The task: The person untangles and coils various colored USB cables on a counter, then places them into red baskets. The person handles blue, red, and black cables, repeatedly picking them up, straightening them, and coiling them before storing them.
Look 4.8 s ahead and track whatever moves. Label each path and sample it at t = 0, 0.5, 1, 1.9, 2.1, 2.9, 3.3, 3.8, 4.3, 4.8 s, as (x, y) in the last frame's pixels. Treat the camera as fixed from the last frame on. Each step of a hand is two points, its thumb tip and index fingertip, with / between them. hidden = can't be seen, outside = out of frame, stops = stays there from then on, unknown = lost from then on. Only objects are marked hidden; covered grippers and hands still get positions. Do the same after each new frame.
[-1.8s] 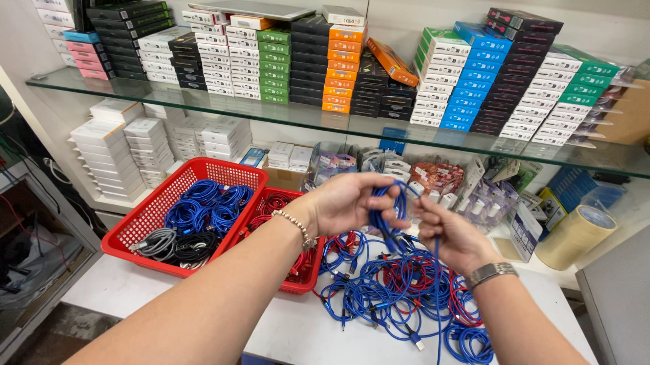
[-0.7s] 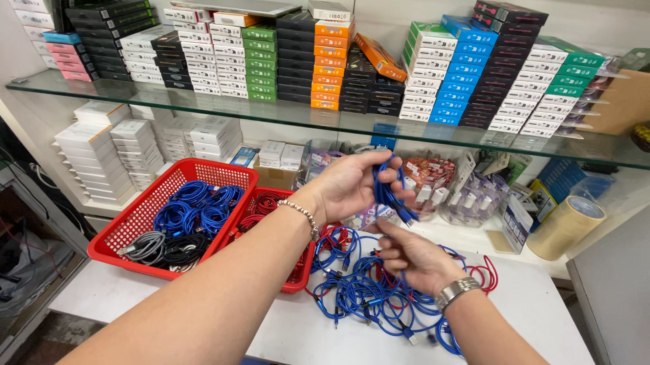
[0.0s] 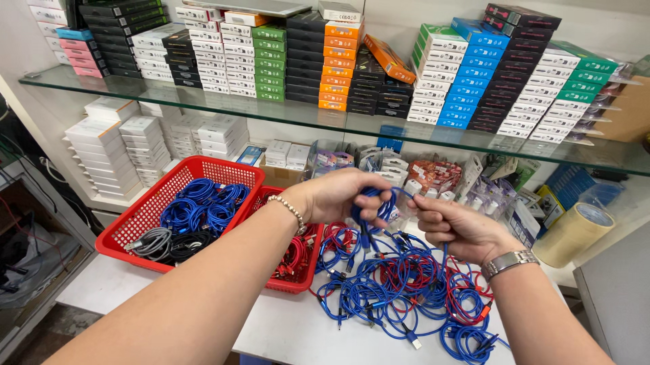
blue USB cable: (374, 206) (355, 186) (348, 216) (348, 212) (355, 208) (402, 211) (407, 217) (374, 208) (278, 192) (193, 196)
left hand: (389, 180)/(383, 199) (361, 182)/(350, 185) (369, 192)/(364, 204) (345, 207)/(338, 199) (346, 210)/(337, 197) (400, 202)/(396, 206) (408, 207)/(409, 211) (369, 202)/(365, 197) (261, 186)/(259, 184) (173, 201)/(166, 200)
right hand: (421, 196)/(412, 206) (343, 220)/(345, 227) (375, 203)/(363, 205) (359, 217)/(364, 205) (371, 204)/(373, 208) (432, 211)/(411, 212) (428, 216)/(416, 219) (394, 208)/(388, 208) (283, 185)/(288, 186) (192, 194)/(204, 192)

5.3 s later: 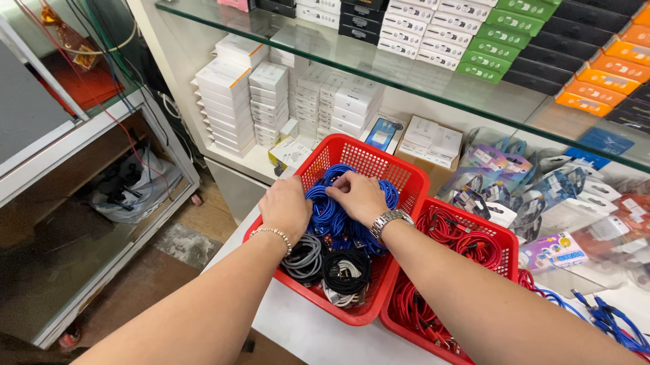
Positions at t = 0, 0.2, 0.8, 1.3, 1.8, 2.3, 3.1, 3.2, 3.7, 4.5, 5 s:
blue USB cable: (324, 201) (338, 186) (347, 185) stops
blue USB cable: hidden hidden hidden hidden (646, 349) outside outside outside outside outside outside
left hand: (305, 201)/(296, 191) (330, 195)/(320, 182) (439, 211)/(429, 202) (572, 276)/(558, 265) outside/(635, 314) outside/(629, 321) outside outside (641, 275)/(572, 225) outside (599, 183)/(628, 203)
right hand: (327, 191)/(336, 188) (344, 186)/(348, 184) (440, 204)/(438, 203) (563, 264)/(549, 260) outside outside outside outside outside outside outside

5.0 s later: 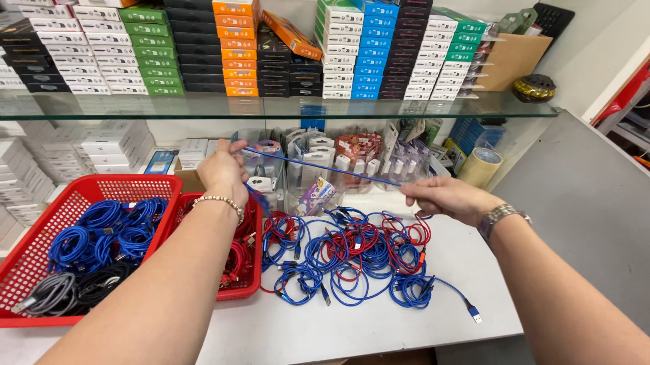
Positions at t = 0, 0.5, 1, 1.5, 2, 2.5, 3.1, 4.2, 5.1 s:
blue USB cable: (320, 167) (308, 200) (343, 205) (348, 201) (333, 187) (314, 147) (300, 175) (322, 185) (280, 152)
left hand: (231, 136)/(255, 141) (270, 148)/(291, 166) (310, 158)/(322, 166) (329, 177)/(335, 191) (337, 173)/(343, 192) (264, 143)/(269, 154) (289, 131)/(300, 140) (289, 188)/(292, 200) (258, 123)/(248, 134)
right hand: (400, 188)/(405, 206) (339, 219)/(345, 240) (405, 223)/(405, 216) (378, 223)/(375, 229) (363, 176)/(358, 188) (390, 160)/(379, 167) (324, 189)/(320, 190) (345, 168)/(333, 172) (376, 202)/(385, 214)

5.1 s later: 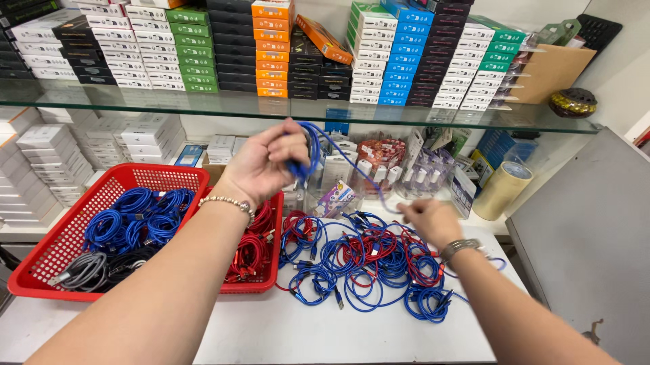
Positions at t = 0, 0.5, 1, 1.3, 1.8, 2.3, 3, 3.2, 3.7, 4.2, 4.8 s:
blue USB cable: (308, 150) (272, 167) (343, 142) (309, 165) (306, 170) (334, 186) (277, 158) (319, 166) (326, 206) (369, 168) (347, 196)
left hand: (290, 121)/(280, 131) (282, 173)/(281, 177) (326, 108)/(331, 109) (327, 159)/(326, 170) (294, 140)/(297, 145) (355, 175)/(346, 191) (284, 139)/(288, 150) (332, 155)/(330, 169) (347, 179)/(346, 204) (365, 125)/(377, 135) (350, 170)/(356, 204)
right hand: (398, 207)/(407, 220) (341, 209)/(347, 238) (362, 195)/(350, 209) (342, 213)/(331, 225) (368, 200)/(366, 218) (348, 194)/(342, 210) (375, 252)/(375, 230) (346, 193)/(334, 199) (356, 202)/(351, 213) (375, 182)/(365, 188) (408, 156)/(398, 164)

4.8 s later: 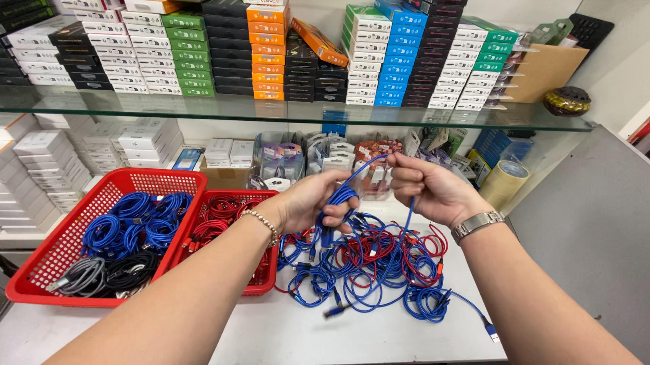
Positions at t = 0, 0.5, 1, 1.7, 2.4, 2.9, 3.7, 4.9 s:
blue USB cable: (342, 197) (325, 186) (342, 192) (311, 165) (342, 197) (351, 191) (293, 201) (163, 199)
left hand: (345, 171)/(352, 204) (332, 152)/(343, 163) (352, 164)/(355, 184) (319, 153)/(324, 162) (355, 168)/(360, 183) (347, 190)/(346, 174) (283, 198)/(289, 195) (149, 207)/(157, 202)
right hand: (402, 155)/(393, 163) (328, 222)/(313, 236) (380, 171)/(380, 182) (326, 188)/(319, 178) (352, 181)/(347, 184) (352, 180)/(351, 185) (309, 191)/(302, 196) (178, 194)/(178, 189)

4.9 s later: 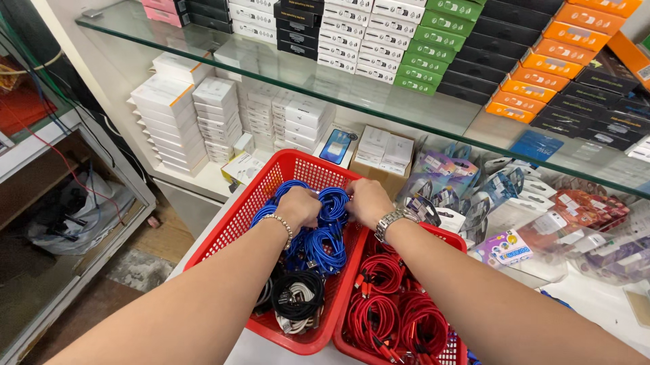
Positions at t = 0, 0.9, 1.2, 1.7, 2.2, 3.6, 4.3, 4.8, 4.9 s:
left hand: (314, 206)/(319, 199) (502, 249)/(495, 244) (598, 321)/(584, 315) outside outside (637, 278)/(648, 284) outside (565, 304)/(554, 256) (552, 293)/(523, 262)
right hand: (349, 203)/(348, 195) (502, 261)/(491, 247) (600, 346)/(583, 332) outside outside outside outside/(594, 347) (600, 325)/(568, 294) (617, 319)/(578, 282)

